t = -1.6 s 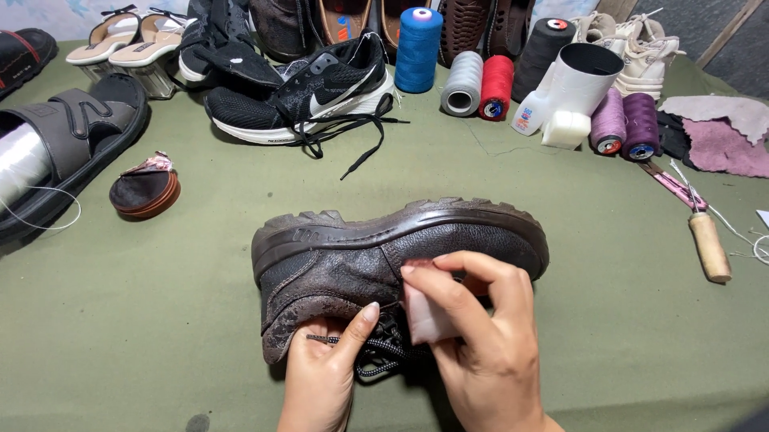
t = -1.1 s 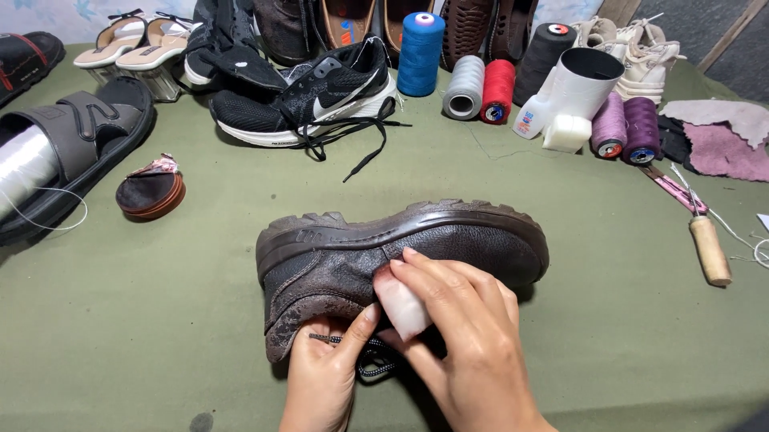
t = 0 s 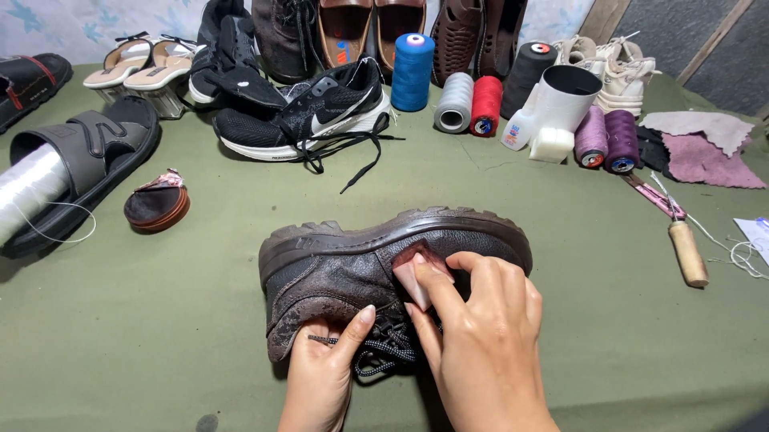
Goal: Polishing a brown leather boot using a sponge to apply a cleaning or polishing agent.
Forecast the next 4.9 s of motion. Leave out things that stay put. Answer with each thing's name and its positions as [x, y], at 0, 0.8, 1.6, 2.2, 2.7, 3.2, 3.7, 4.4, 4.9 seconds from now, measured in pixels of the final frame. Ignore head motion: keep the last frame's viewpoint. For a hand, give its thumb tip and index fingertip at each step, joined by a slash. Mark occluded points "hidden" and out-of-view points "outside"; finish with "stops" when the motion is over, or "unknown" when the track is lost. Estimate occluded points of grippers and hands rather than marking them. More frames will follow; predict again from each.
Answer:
polish-stained white sponge: [418, 275] [414, 268] [408, 270] [408, 265] [415, 262] [395, 255] [400, 263] [412, 281] [406, 261]
left hand: [370, 310]/[363, 282] [370, 309]/[367, 281] [372, 311]/[367, 283] [372, 313]/[377, 298] [377, 320]/[375, 301] [377, 314]/[382, 297] [378, 316]/[377, 290] [378, 317]/[380, 296] [377, 315]/[374, 287]
right hand: [415, 302]/[419, 263] [418, 290]/[419, 271] [405, 288]/[405, 267] [409, 282]/[405, 259] [415, 288]/[414, 254] [391, 267]/[392, 258] [404, 286]/[405, 274] [417, 305]/[419, 292] [401, 282]/[405, 268]

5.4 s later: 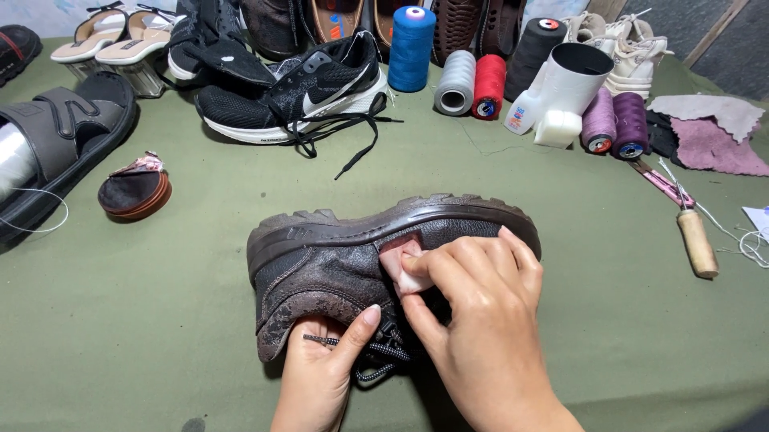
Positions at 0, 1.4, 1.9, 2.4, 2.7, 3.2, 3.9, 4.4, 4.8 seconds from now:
brown leather boot: [377, 274] [390, 246] [393, 243] [392, 244] [390, 244] stops
polish-stained white sponge: [406, 264] [479, 224] [515, 224] [480, 226] [507, 213] [372, 240] [399, 229] [392, 216] [398, 245]
left hand: [374, 311]/[366, 278] [397, 263]/[396, 243] [397, 264]/[392, 238] [397, 263]/[392, 239] [399, 264]/[397, 241] [387, 280]/[374, 295] [393, 268]/[400, 255] stops
right hand: [402, 284]/[413, 285] [464, 238]/[495, 220] [490, 237]/[530, 221] [466, 239]/[497, 221] [484, 226]/[520, 207] [373, 263]/[375, 230] [395, 249]/[400, 220] [392, 242]/[388, 210] [388, 256]/[395, 243]

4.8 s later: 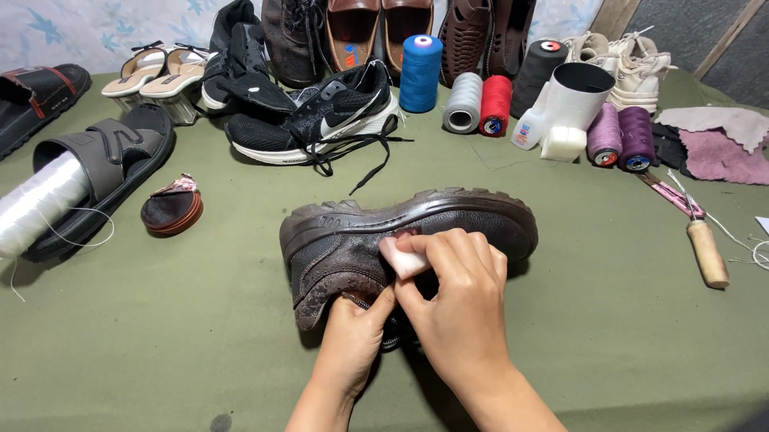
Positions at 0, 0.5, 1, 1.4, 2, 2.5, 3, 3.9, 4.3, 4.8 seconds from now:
polish-stained white sponge: [404, 254] [417, 225] [522, 223] [525, 258] [484, 281] [527, 230] [527, 247] [522, 231] [515, 230] [578, 229]
left hand: [402, 280]/[408, 270] [404, 279]/[409, 259] [406, 277]/[412, 275] [406, 276]/[410, 265] [405, 273]/[405, 252] [405, 273]/[406, 256] [407, 279]/[411, 268] [406, 273]/[409, 258] stops
right hand: [394, 264]/[400, 252] [416, 240]/[416, 221] [512, 236]/[541, 228] [513, 263]/[550, 265] [464, 285]/[492, 290] [517, 247]/[550, 226] [521, 265]/[535, 260] [517, 253]/[524, 229] [513, 251]/[522, 230] [569, 246]/[579, 224]

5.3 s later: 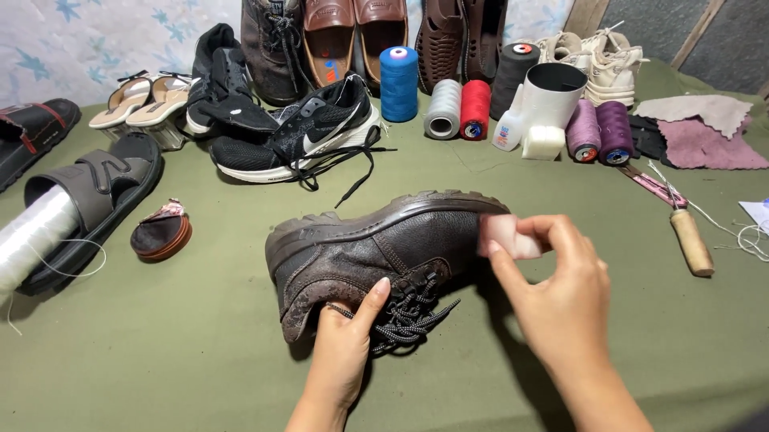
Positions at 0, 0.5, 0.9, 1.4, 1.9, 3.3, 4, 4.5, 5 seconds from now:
polish-stained white sponge: [507, 236] [457, 256] [444, 254] [407, 262] [408, 270] [365, 264] [368, 273] [379, 258] [377, 262]
right hand: [498, 250]/[519, 236] [449, 278]/[461, 254] [439, 273]/[453, 243] [406, 284]/[402, 261] [410, 297]/[401, 270] [364, 288]/[353, 258] [376, 294]/[369, 267] [383, 287]/[375, 256] [387, 290]/[374, 257]

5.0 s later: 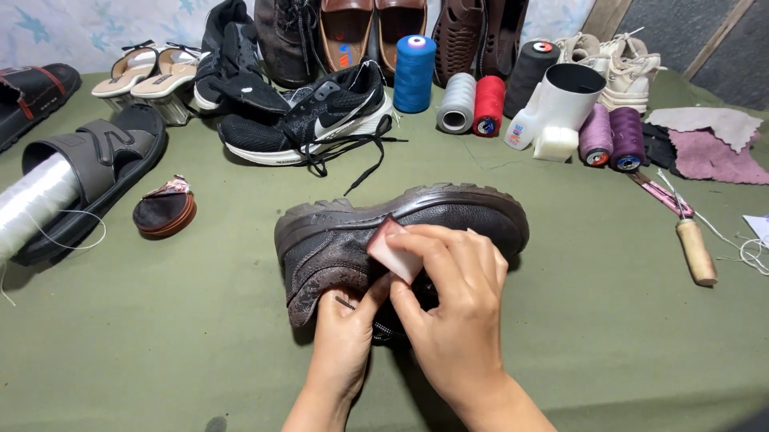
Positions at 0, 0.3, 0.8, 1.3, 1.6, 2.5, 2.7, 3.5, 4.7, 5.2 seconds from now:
brown leather boot: [389, 252] [391, 251] [389, 251] [389, 251] [387, 252] [389, 252] [390, 251] [392, 251] [388, 224] [385, 183]
polish-stained white sponge: [394, 250] [403, 247] [400, 250] [400, 249] [395, 254] [401, 253] [402, 253] [472, 223] [467, 174] [452, 137]
right hand: [402, 279]/[392, 245] [408, 274]/[400, 243] [405, 276]/[395, 247] [405, 274]/[398, 243] [400, 278]/[394, 253] [403, 275]/[401, 248] [403, 275]/[402, 250] [473, 241]/[489, 218] [473, 194]/[471, 160] [455, 146]/[453, 133]

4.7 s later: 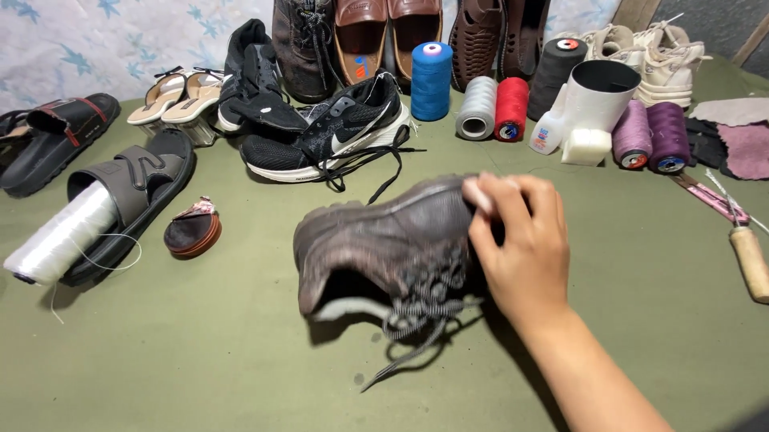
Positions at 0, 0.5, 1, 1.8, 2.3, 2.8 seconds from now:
brown leather boot: [396, 250] [398, 200] stops
polish-stained white sponge: [478, 194] [466, 150] stops
right hand: [487, 215]/[482, 180] [469, 159]/[467, 145] [465, 157]/[465, 144] stops

